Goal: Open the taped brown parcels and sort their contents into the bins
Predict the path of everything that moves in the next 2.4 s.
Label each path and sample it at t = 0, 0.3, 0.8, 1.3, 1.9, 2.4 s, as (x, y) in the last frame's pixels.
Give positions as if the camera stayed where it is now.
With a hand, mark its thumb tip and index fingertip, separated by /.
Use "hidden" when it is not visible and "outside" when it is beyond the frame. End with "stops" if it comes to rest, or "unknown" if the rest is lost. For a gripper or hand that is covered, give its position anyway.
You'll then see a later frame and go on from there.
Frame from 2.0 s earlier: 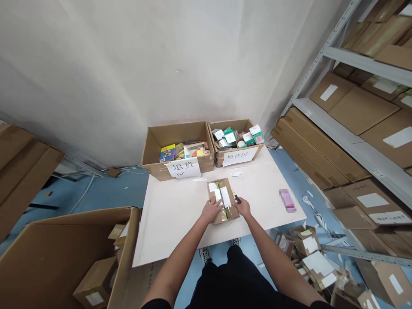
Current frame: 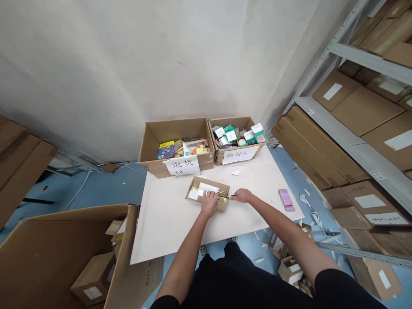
black and yellow utility knife: (234, 197) (235, 196) (235, 196) (234, 197) (229, 192) (241, 191)
left hand: (217, 209)/(220, 197) (220, 213)/(222, 199) (220, 212)/(222, 197) (219, 210)/(222, 195) (215, 204)/(215, 189) (218, 209)/(215, 195)
right hand: (228, 200)/(237, 200) (230, 201)/(236, 196) (248, 206)/(253, 202) (227, 194)/(232, 196) (223, 189)/(226, 190) (238, 183)/(240, 188)

